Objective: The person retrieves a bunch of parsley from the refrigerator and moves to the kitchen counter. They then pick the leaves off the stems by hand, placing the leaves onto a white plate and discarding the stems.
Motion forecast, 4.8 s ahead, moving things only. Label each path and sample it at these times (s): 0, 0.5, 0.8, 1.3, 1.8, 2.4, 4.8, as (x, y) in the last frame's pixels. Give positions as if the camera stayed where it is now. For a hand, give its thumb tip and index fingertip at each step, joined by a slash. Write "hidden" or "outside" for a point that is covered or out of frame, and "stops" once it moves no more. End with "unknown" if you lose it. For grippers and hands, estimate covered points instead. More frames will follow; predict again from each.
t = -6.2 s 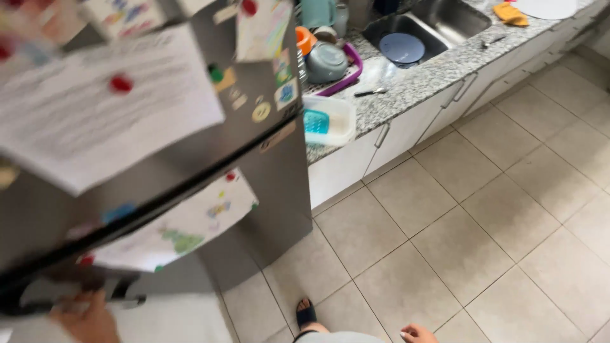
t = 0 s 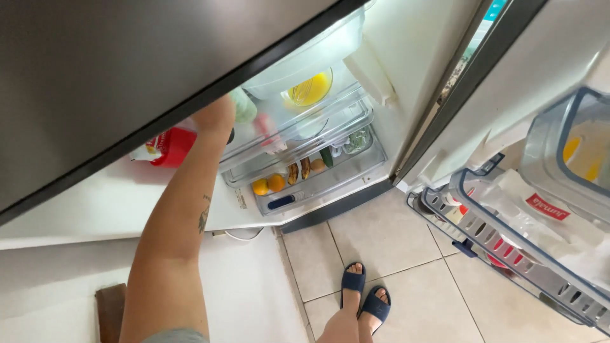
gray refrigerator door: (524, 205) (524, 205) (524, 205) outside (564, 273) (342, 262) hidden
clear container of leafy herbs: (240, 105) (269, 152) (338, 258) outside outside outside outside
left hand: (240, 107)/(234, 101) (257, 201)/(266, 192) outside unknown

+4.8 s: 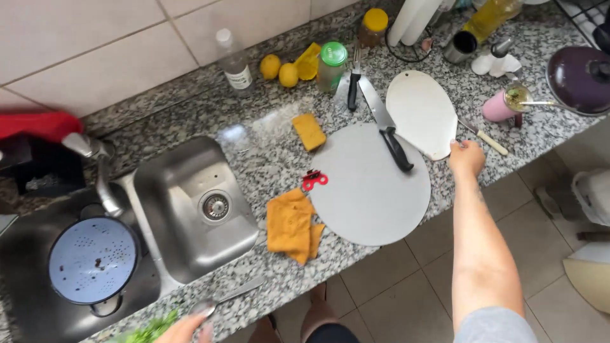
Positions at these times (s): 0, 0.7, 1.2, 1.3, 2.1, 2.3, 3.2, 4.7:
clear container of leafy herbs: (152, 333) outside outside outside outside outside outside outside
white oval cutting board: (421, 113) (393, 227) (366, 210) stops
orange cloth: (293, 226) (255, 145) stops
left hand: (208, 324)/(207, 313) (259, 170)/(266, 138) outside/(233, 339) outside outside outside outside outside
right hand: (456, 142)/(463, 144) (416, 272)/(420, 264) (334, 307)/(340, 304) (310, 317)/(308, 312) outside outside outside outside

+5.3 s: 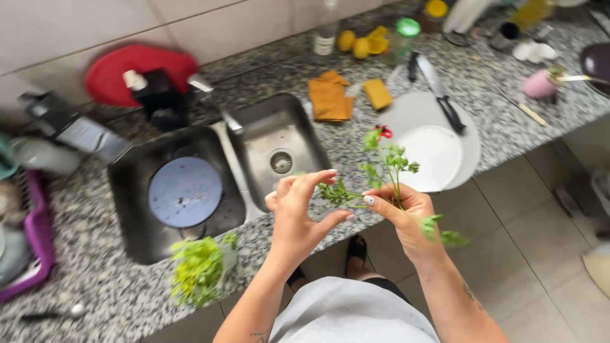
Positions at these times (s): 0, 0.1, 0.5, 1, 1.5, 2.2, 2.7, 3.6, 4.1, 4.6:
parsley sprigs: (391, 186) (428, 186) (512, 192) (560, 154) (578, 158) (568, 146) (559, 111) (512, 130) (535, 139) (586, 173)
left hand: (353, 213)/(331, 172) (395, 210)/(383, 174) (489, 194)/(482, 198) (452, 166)/(454, 166) (423, 163)/(419, 162) (393, 163)/(381, 159) (497, 132)/(500, 117) (506, 130)/(500, 144) (520, 144)/(508, 157) (559, 168)/(560, 179)
right hand: (368, 199)/(372, 196) (402, 201)/(403, 197) (496, 197)/(491, 191) (560, 157)/(564, 152) (586, 160)/(591, 153) (569, 145)/(571, 144) (551, 114)/(549, 120) (494, 142)/(501, 140) (522, 143)/(523, 140) (588, 162)/(577, 163)

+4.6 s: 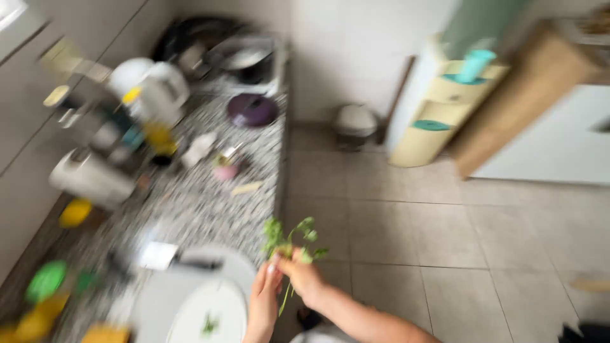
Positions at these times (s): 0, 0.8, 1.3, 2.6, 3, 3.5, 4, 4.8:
parsley sprigs: (289, 248) (191, 322) outside outside outside outside (194, 328) (193, 323)
left hand: (273, 267)/(284, 270) outside outside outside outside outside outside (191, 339)/(171, 329)
right hand: (280, 244)/(278, 247) outside/(190, 342) outside outside outside outside (197, 336)/(198, 332) (192, 323)/(192, 333)

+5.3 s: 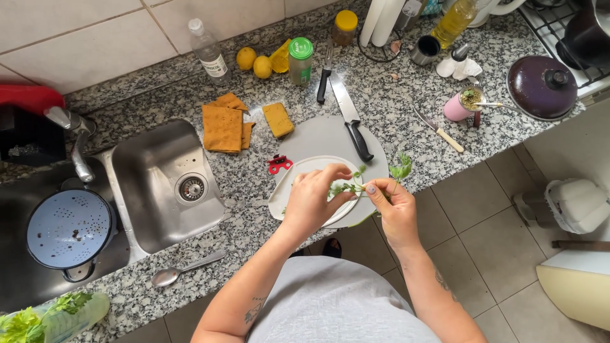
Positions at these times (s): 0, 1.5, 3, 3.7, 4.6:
parsley sprigs: (374, 186) (376, 185) (363, 177) stops
left hand: (352, 196)/(349, 173) (341, 190)/(337, 192) (309, 189)/(306, 167) (344, 192)/(351, 197) (345, 201)/(343, 200)
right hand: (369, 183)/(364, 184) (369, 183)/(368, 181) (336, 189)/(338, 174) (340, 196)/(343, 183) (353, 184)/(351, 190)

